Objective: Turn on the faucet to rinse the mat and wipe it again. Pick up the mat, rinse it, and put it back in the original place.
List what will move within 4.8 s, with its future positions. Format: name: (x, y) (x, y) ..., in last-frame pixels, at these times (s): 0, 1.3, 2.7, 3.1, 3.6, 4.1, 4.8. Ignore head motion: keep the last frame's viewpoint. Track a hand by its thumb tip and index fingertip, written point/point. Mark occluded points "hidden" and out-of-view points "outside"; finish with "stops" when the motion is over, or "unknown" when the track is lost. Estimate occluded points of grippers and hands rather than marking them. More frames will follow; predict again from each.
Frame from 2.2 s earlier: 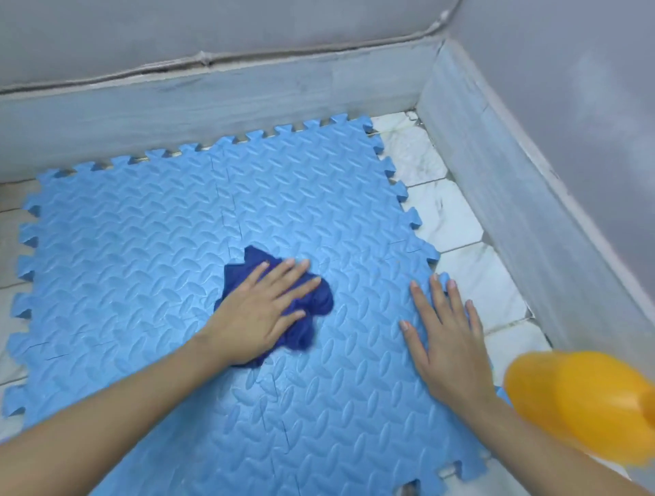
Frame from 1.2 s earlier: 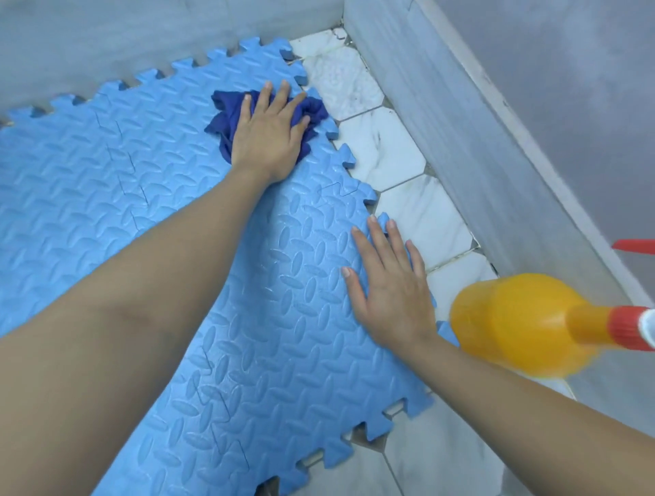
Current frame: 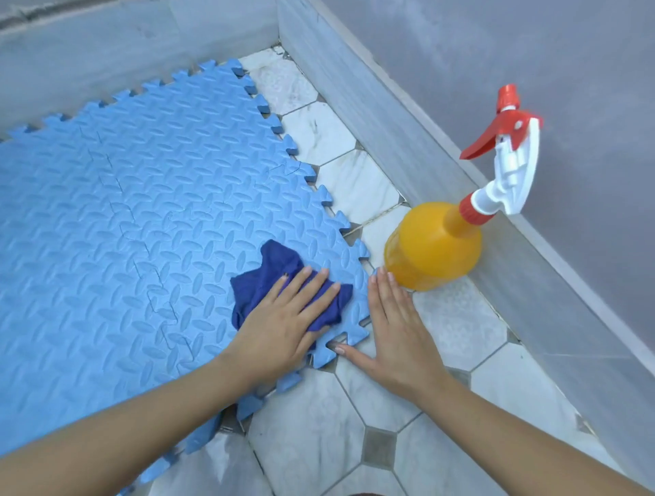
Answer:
blue interlocking foam mat: (138, 230) (138, 230) (138, 230) (138, 230) (138, 230) (140, 249) outside
dark blue cloth: (287, 291) (104, 292) (405, 345) (404, 331) (404, 331) (404, 331) hidden
left hand: (321, 323)/(329, 285) (154, 289)/(134, 259) (482, 385)/(480, 328) (325, 324)/(316, 257) outside outside outside
right hand: (336, 341)/(373, 275) (350, 327)/(372, 278) (526, 405)/(553, 359) (368, 339)/(385, 283) (170, 160)/(203, 60) (237, 194)/(293, 146) outside

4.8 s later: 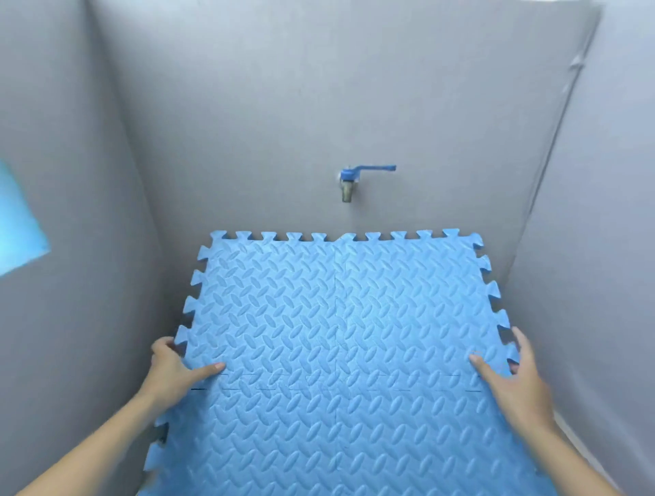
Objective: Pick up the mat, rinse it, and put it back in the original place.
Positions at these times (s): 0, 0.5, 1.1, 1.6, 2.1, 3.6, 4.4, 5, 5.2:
blue interlocking foam mat: (340, 385) (341, 337) (343, 332) (341, 329) (340, 331) (303, 389) (310, 389) (318, 388) (323, 391)
blue faucet lever handle: (372, 169) (372, 169) (367, 174) (365, 176) stops
left hand: (225, 373)/(172, 345) (250, 342)/(209, 282) (254, 345)/(215, 292) (253, 344)/(210, 291) (253, 350)/(215, 294) (210, 392)/(181, 329) (229, 383)/(195, 318) (236, 382)/(201, 318) (235, 385)/(199, 320)
right hand: (467, 357)/(510, 329) (429, 358)/(472, 296) (342, 184)/(363, 160) (341, 187)/(368, 170) (341, 187)/(368, 170) (307, 295)/(311, 272) (343, 345)/(342, 312) (385, 419)/(369, 386) (408, 318)/(426, 296)

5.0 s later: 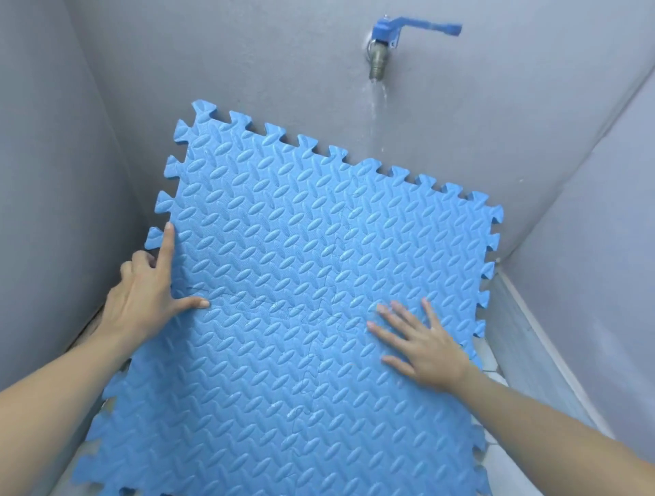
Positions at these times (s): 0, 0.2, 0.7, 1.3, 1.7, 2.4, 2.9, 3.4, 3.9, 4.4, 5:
blue interlocking foam mat: (313, 319) (320, 322) (326, 305) (326, 318) (323, 324) (337, 300) (334, 321) outside hidden hidden hidden
left hand: (214, 303)/(169, 223) (213, 306)/(167, 226) (217, 304)/(162, 225) (217, 305)/(160, 226) (216, 305)/(181, 231) (220, 293)/(189, 229) (214, 347)/(174, 259) outside unknown
right hand: (382, 354)/(369, 319) (425, 250)/(450, 226) (420, 133)/(441, 41) (415, 129)/(432, 35) (442, 290)/(497, 270) (458, 277)/(520, 234) (458, 307)/(513, 258) outside unknown

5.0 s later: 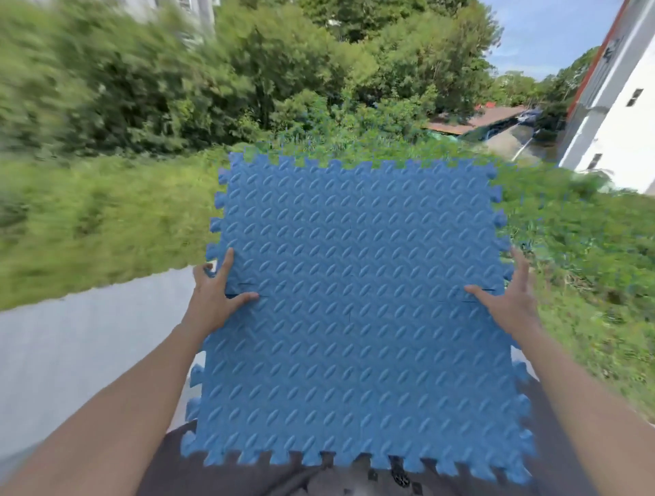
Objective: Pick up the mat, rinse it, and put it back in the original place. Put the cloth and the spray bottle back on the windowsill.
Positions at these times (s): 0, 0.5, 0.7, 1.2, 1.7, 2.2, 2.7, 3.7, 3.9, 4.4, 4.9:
blue interlocking foam mat: (358, 302) (194, 381) (111, 451) outside outside outside outside outside stops
left hand: (257, 294)/(228, 248) outside outside unknown
right hand: (467, 289)/(507, 252) (267, 330)/(272, 297) (174, 378)/(179, 341) outside outside outside outside outside outside outside outside

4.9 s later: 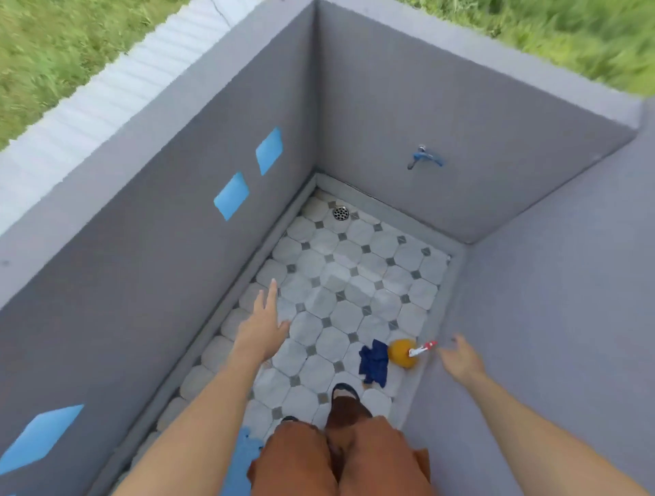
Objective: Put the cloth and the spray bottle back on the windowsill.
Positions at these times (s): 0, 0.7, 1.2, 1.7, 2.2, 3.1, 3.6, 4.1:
dark blue cloth: (374, 363) (374, 363) (377, 360) (374, 324) (408, 91) outside (441, 7) outside
yellow spray bottle with red and white trigger: (406, 353) (406, 353) (406, 350) (413, 329) (518, 134) outside (544, 11) (549, 2)
left hand: (288, 316)/(271, 278) (361, 342)/(353, 326) (376, 362)/(366, 361) (369, 322)/(368, 323) (397, 105)/(391, 116) (445, 0)/(433, 10) (449, 27)/(442, 16) (462, 7)/outside
right hand: (439, 353)/(449, 348) (411, 352)/(425, 345) (406, 345)/(410, 346) (421, 321)/(420, 321) (556, 85)/(549, 88) outside outside outside

